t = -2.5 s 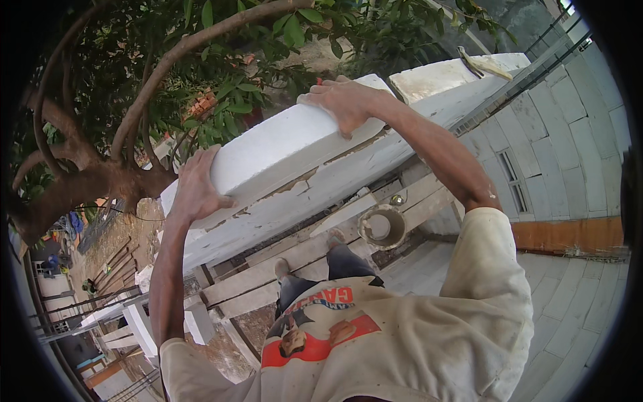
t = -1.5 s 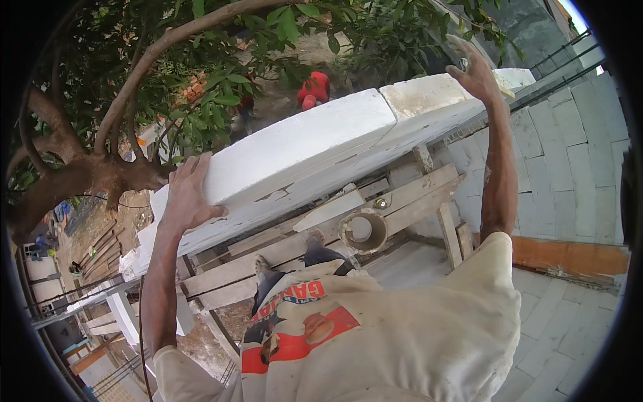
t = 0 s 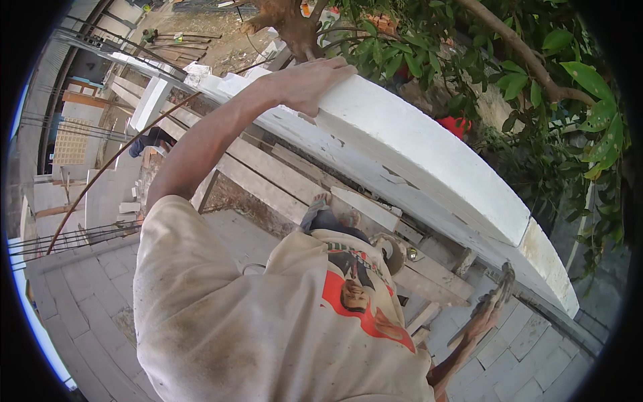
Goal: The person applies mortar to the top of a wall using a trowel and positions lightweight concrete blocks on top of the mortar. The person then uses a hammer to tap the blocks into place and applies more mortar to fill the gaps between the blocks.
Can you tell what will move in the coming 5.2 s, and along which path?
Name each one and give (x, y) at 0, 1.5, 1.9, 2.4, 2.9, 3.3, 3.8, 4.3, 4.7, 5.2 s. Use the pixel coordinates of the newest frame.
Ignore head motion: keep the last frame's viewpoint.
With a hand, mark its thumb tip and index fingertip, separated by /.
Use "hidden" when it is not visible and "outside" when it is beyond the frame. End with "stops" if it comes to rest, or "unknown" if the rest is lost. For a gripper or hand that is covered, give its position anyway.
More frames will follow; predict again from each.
claw hammer with wooden handle: (489, 304) (544, 278) (552, 255) (571, 218) (521, 145) (481, 148) (285, 16) (292, 49) (435, 135) (450, 166)
left hand: (314, 108)/(355, 68) (451, 197)/(481, 156) (452, 197)/(481, 159) (421, 133)/(428, 107) (368, 109)/(374, 92) (371, 109)/(373, 93) (391, 98)/(391, 94) (390, 100)/(391, 96) (330, 161)/(336, 147) (324, 223)/(328, 214)
right hand: (496, 298)/(492, 291) (531, 289)/(549, 280) (539, 271)/(552, 259) (559, 225)/(585, 207) (495, 172)/(514, 141) (473, 176)/(486, 144) (316, 13)/outside (319, 50)/(304, 43) (449, 160)/(438, 141) (415, 227)/(421, 221)

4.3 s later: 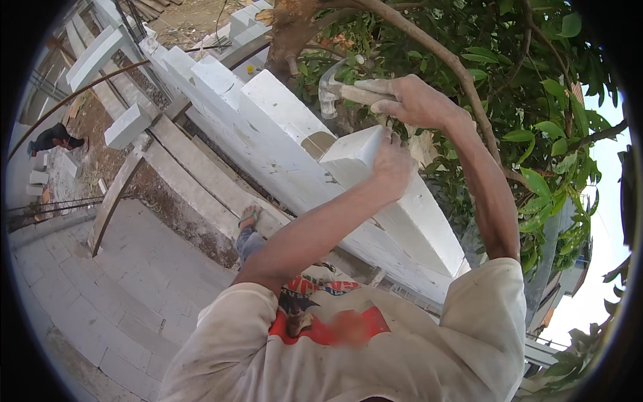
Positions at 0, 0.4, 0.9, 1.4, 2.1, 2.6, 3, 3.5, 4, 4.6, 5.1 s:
claw hammer with wooden handle: (357, 94) (434, 209) (438, 233) stops
mortar bucket: (310, 272) (310, 272) (310, 272) (310, 272) (327, 275) (393, 306) (417, 325) (432, 327) (429, 324) (428, 322) (439, 329)
mortar trowel: (308, 262) (308, 262) (308, 262) (308, 262) (321, 287) (369, 301) (394, 322) (437, 341) (491, 323) (483, 324) (449, 344)
left hand: (405, 169)/(401, 162) (354, 215)/(366, 206) (280, 247)/(282, 238) (294, 250)/(287, 244) (328, 265)/(324, 263) (405, 296)/(399, 293) (433, 311)/(426, 311) (445, 308)/(439, 311) (436, 310)/(431, 311) (436, 310)/(430, 311) (451, 317)/(446, 318)
right hand: (384, 112)/(367, 93) (437, 227)/(438, 215) (402, 269)/(404, 264) (305, 273)/(298, 274) (314, 294)/(310, 296) (361, 308)/(362, 306) (383, 334)/(382, 334) (427, 350)/(423, 351) (490, 326)/(488, 324) (481, 327)/(479, 325) (440, 354)/(440, 354)

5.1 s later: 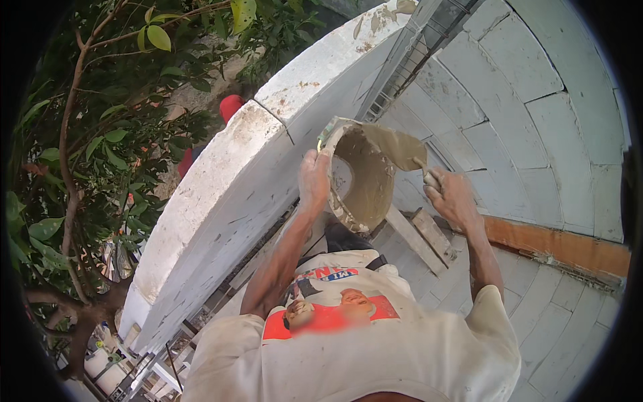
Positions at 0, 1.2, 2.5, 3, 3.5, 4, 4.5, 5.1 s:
mortar bucket: (357, 176) (360, 163) (357, 176) (367, 163) (352, 175) (332, 200) (323, 224) (298, 253)
mortar trowel: (407, 156) (380, 39) (384, 164) (369, 196) (312, 77) (298, 103) (266, 132) (327, 243)
left hand: (323, 153)/(325, 165) (314, 150)/(322, 158) (340, 146)/(339, 159) (318, 141)/(327, 148) (290, 192)/(298, 186) (293, 210)/(302, 213) (284, 220)/(293, 221) (279, 231)/(278, 238)
right hand: (428, 185)/(431, 179) (402, 61)/(387, 62) (401, 189)/(402, 183) (394, 212)/(395, 208) (381, 100)/(370, 90) (343, 111)/(350, 107) (304, 144)/(321, 149) (341, 259)/(346, 252)

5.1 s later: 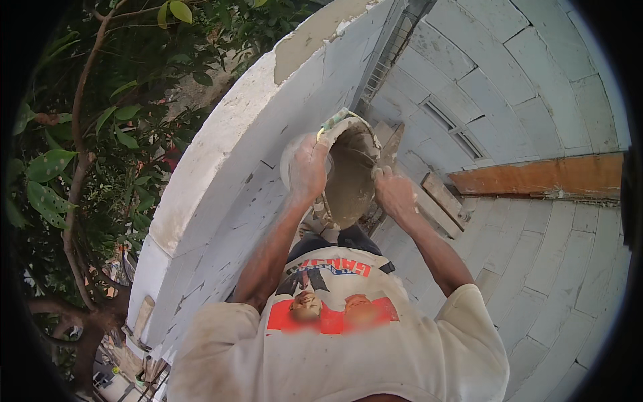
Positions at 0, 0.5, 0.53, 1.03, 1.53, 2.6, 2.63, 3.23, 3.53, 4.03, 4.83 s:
mortar bucket: (342, 171) (355, 157) (354, 156) (339, 156) (316, 193) (295, 236) (297, 235) (292, 237) (294, 234) (264, 262) (276, 236)
mortar trowel: (366, 163) (352, 189) (353, 188) (271, 69) (271, 92) (317, 214) (314, 219) (287, 239) (186, 202) (176, 260) (308, 209)
left hand: (324, 140)/(322, 152) (303, 132)/(311, 143) (297, 135)/(306, 144) (283, 182)/(291, 177) (283, 203)/(292, 203) (276, 214)/(278, 222) (274, 213)/(278, 221) (238, 233)/(247, 229) (255, 235)/(263, 232) (246, 244)/(255, 242) (246, 226)/(257, 230)
right hand: (378, 186)/(382, 178) (379, 203)/(385, 202) (382, 200)/(390, 198) (337, 72)/(329, 64) (302, 103)/(316, 102) (325, 244)/(329, 239) (323, 249)/(327, 244) (330, 262)/(338, 266) (232, 208)/(223, 194) (192, 269)/(209, 268) (337, 228)/(340, 219)

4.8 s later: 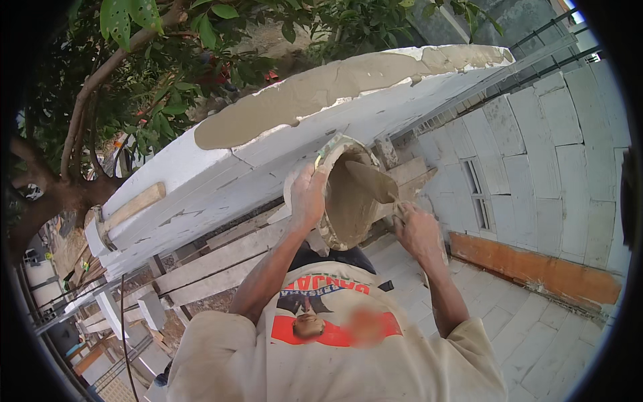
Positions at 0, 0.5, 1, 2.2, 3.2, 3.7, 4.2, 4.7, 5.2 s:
mortar bucket: (342, 193) (357, 180) (297, 213) (241, 242) (226, 243) (236, 236) (271, 223) (348, 200) (395, 195)
mortar trowel: (378, 186) (356, 209) (305, 192) (167, 148) (185, 190) (237, 142) (299, 242) (371, 241) (404, 216)
left hand: (321, 168)/(323, 179) (326, 170)/(329, 184) (249, 232)/(260, 228) (221, 243)/(226, 241) (210, 249)/(215, 248) (217, 240)/(223, 240) (247, 223)/(249, 222) (333, 206)/(328, 203) (373, 200)/(369, 201)
right hand: (396, 214)/(400, 209) (372, 221)/(372, 214) (355, 201)/(355, 196) (189, 216)/(188, 192) (181, 217)/(196, 226) (240, 183)/(258, 177) (304, 268)/(314, 270) (364, 253)/(361, 260) (395, 224)/(394, 229)

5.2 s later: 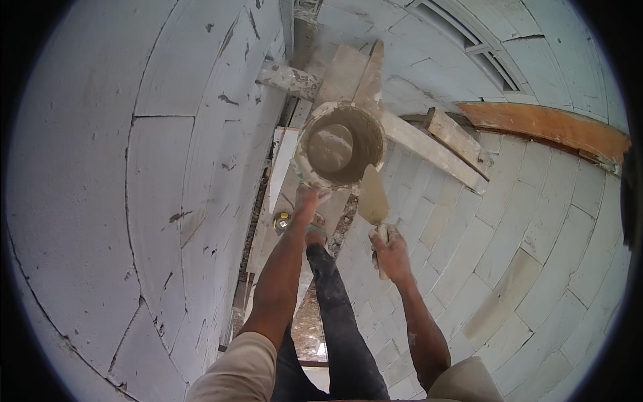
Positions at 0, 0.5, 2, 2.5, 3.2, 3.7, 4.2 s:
mortar bucket: (340, 146) (329, 157) stops
mortar trowel: (375, 203) (323, 186) hidden hidden hidden hidden hidden
short white concrete block: (257, 385) (257, 385) (257, 385) (257, 385) (272, 401) outside outside
left hand: (314, 185)/(313, 182) (276, 305)/(277, 301) (317, 376)/(322, 373) (284, 393)/(284, 389) (268, 391)/(265, 387) outside outside
right hand: (368, 232)/(372, 235) (332, 208)/(333, 216) (213, 368)/(214, 361) (252, 386)/(247, 387) outside outside outside

